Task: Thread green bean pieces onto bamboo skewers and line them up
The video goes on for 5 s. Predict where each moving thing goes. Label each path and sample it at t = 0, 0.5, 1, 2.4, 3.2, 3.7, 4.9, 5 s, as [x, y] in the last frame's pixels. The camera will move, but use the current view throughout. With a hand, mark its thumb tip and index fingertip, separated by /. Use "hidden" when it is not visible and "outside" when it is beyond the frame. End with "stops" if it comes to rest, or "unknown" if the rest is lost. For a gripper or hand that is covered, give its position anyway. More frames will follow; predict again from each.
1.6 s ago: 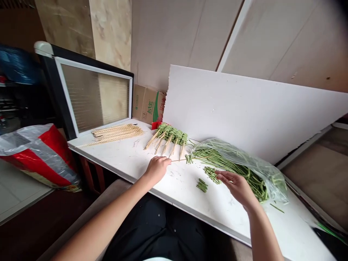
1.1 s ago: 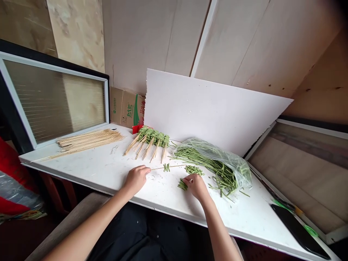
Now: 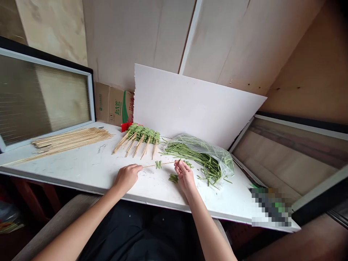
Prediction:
short green bean piece: [176, 163] [178, 163] [178, 162] [177, 163] [174, 164] [164, 168] hidden hidden
right hand: [180, 162]/[179, 161] [181, 163]/[179, 162] [181, 162]/[177, 162] [178, 163]/[177, 163] [176, 163]/[175, 163] [165, 168]/[164, 171] [177, 169]/[178, 167] [178, 166]/[178, 166]

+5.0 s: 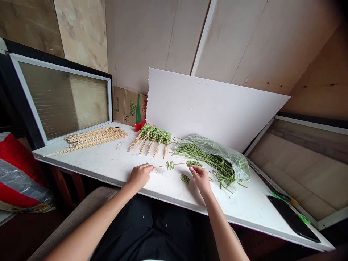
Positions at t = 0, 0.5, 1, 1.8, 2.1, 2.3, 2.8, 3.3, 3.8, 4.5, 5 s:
short green bean piece: [190, 166] [188, 168] [187, 168] [187, 169] [187, 169] [183, 170] [175, 171] hidden hidden hidden hidden
short green bean piece: hidden hidden hidden hidden hidden hidden hidden [185, 177] [190, 170] stops
right hand: [189, 167]/[189, 166] [191, 169]/[190, 167] [191, 168]/[188, 167] [190, 167]/[188, 167] [189, 168]/[188, 168] [183, 170]/[183, 170] [177, 171]/[178, 173] [184, 176]/[187, 177] [190, 169]/[189, 168] stops

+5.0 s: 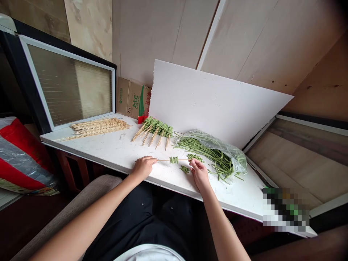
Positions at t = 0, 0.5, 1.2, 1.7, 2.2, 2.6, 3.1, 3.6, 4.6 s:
short green bean piece: [191, 162] [191, 161] [191, 161] [191, 161] [191, 160] [191, 159] [191, 158] [191, 155] [179, 160]
right hand: [192, 160]/[191, 160] [192, 161]/[191, 160] [193, 160]/[191, 160] [193, 160]/[191, 160] [193, 160]/[190, 160] [193, 159]/[189, 160] [192, 158]/[189, 159] [192, 157]/[189, 157] [180, 162]/[179, 163]

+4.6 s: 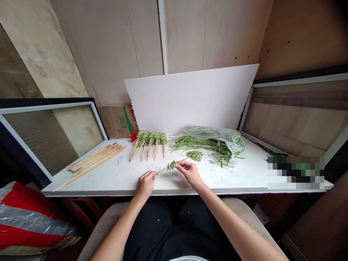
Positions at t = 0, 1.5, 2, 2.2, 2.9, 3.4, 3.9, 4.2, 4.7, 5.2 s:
bamboo skewer with green bean pieces: [169, 167] [169, 166] [169, 167] [169, 167] [168, 164] [168, 164] [167, 165] [167, 165] [168, 166] [162, 163]
short green bean piece: hidden hidden hidden hidden hidden [192, 176] [192, 176] [192, 176] [191, 175] [178, 165]
left hand: [150, 177]/[159, 175] [149, 178]/[158, 175] [148, 179]/[158, 175] [149, 179]/[158, 175] [148, 179]/[157, 173] [150, 178]/[157, 174] [150, 176]/[156, 174] [150, 176]/[156, 174] [151, 175]/[156, 174] [147, 175]/[151, 172]
right hand: [176, 165]/[177, 166] [176, 165]/[176, 165] [174, 165]/[176, 166] [175, 165]/[176, 165] [176, 165]/[175, 164] [196, 153]/[197, 152] [204, 150]/[200, 148] [196, 152]/[195, 150] [194, 180]/[191, 177] [179, 167]/[179, 167]

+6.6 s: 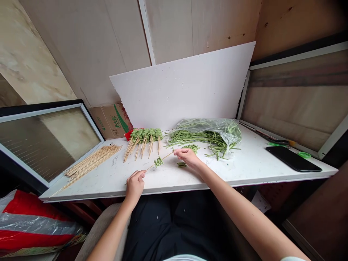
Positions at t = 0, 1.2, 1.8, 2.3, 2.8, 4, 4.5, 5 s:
short green bean piece: [173, 151] [172, 151] [170, 151] [167, 152] [170, 151] [172, 147] [169, 151] [164, 160]
right hand: [175, 153]/[174, 154] [171, 152]/[173, 154] [170, 153]/[172, 154] [167, 155]/[168, 155] [170, 153]/[171, 154] [174, 149]/[173, 148] [169, 154]/[170, 154] [164, 161]/[165, 160]

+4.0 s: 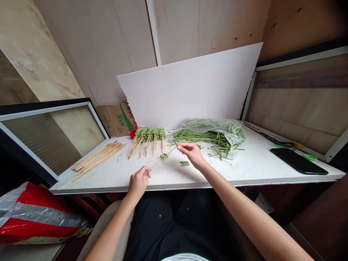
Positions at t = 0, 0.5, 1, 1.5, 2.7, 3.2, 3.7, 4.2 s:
short green bean piece: [177, 146] [173, 149] [168, 157] [168, 156] [169, 155] hidden hidden hidden
short green bean piece: hidden hidden hidden hidden hidden [183, 162] [183, 162] [181, 152]
right hand: [178, 148]/[177, 147] [174, 152]/[175, 152] [169, 159]/[170, 158] [169, 156]/[170, 157] [170, 155]/[171, 157] [180, 155]/[175, 153] [184, 164]/[184, 163] [182, 153]/[182, 154]

